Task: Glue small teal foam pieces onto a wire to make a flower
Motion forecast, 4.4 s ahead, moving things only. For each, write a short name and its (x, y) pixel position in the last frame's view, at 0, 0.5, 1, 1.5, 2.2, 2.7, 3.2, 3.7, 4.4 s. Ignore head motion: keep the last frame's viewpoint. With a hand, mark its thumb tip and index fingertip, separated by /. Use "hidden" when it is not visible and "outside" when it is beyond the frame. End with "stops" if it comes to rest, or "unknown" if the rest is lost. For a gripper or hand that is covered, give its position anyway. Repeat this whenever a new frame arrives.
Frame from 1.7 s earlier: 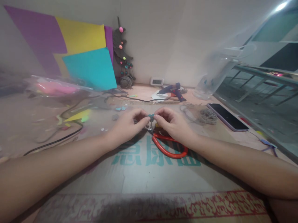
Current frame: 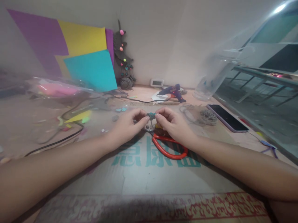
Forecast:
dark blue hot glue gun: (172, 90) (172, 90) (172, 90) (183, 79) (180, 118) (176, 121) stops
right hand: (155, 115)/(156, 118) (181, 93)/(183, 96) (171, 98)/(174, 96) (175, 88)/(175, 89) (170, 122)/(173, 121) (168, 125)/(174, 125) (167, 126)/(174, 127) stops

